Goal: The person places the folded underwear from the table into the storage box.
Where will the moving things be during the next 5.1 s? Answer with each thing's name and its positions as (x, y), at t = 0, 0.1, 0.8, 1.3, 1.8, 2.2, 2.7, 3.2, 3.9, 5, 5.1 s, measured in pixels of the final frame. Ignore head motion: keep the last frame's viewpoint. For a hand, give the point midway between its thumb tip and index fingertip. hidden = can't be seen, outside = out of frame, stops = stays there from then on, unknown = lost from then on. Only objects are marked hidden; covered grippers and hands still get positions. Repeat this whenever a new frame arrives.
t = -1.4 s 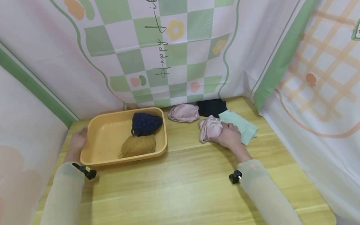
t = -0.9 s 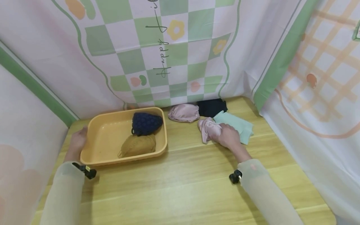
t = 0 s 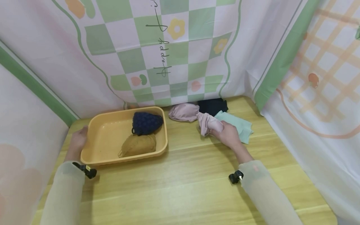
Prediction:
folded pale pink bra: (210, 124) (210, 124) (204, 133) (203, 134) (206, 125) (206, 116) (202, 113) (194, 110) (182, 110) (148, 121) (145, 122)
right hand: (222, 129) (222, 129) (218, 135) (217, 139) (217, 130) (217, 124) (212, 120) (205, 117) (192, 116) (163, 126) (161, 127)

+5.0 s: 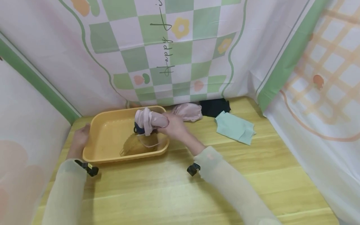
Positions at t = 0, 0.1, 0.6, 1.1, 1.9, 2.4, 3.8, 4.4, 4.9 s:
folded pale pink bra: (151, 120) (148, 121) (139, 134) (143, 139) (146, 140) stops
right hand: (165, 126) (163, 127) (155, 134) (155, 138) (168, 130) (174, 128) (188, 123) (198, 122) (206, 120)

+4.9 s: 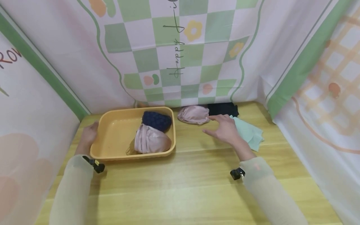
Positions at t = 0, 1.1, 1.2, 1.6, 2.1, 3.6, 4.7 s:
folded mint green underwear: (246, 133) (246, 133) (246, 133) (246, 133) (246, 133) (241, 133) (237, 129)
right hand: (214, 123) (224, 122) (226, 122) (232, 121) (238, 121) (251, 129) (249, 131)

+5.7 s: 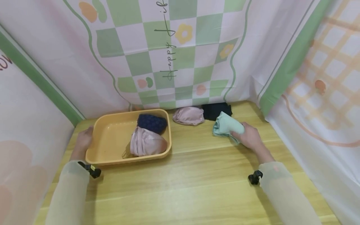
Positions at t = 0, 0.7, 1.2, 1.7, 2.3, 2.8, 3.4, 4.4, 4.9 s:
folded mint green underwear: (228, 126) (224, 121) (219, 116) (209, 113) (199, 112) (191, 111) (182, 112) (163, 112) (155, 113)
right hand: (243, 128) (238, 124) (233, 119) (222, 116) (212, 114) (204, 115) (194, 114) (176, 114) (169, 115)

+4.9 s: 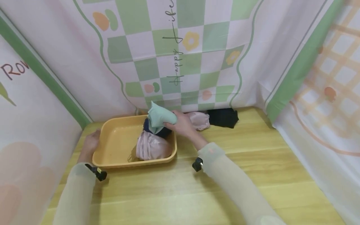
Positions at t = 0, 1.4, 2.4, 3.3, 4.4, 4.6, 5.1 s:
folded mint green underwear: (161, 117) (154, 124) stops
right hand: (174, 119) (170, 122) (181, 122) (180, 127) (194, 118) (196, 117) (201, 114)

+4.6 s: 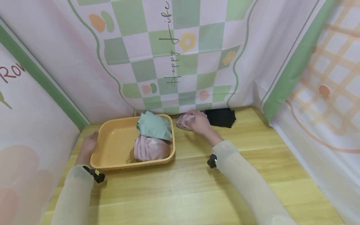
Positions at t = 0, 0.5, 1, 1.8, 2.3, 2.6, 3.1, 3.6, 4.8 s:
folded pink underwear: (187, 121) (187, 121) (188, 119) (187, 119) (186, 120) (187, 119) (186, 117) (184, 114) (169, 114)
right hand: (194, 117) (199, 115) (201, 115) (199, 120) (199, 124) (198, 124) (197, 125) (194, 122) (177, 122)

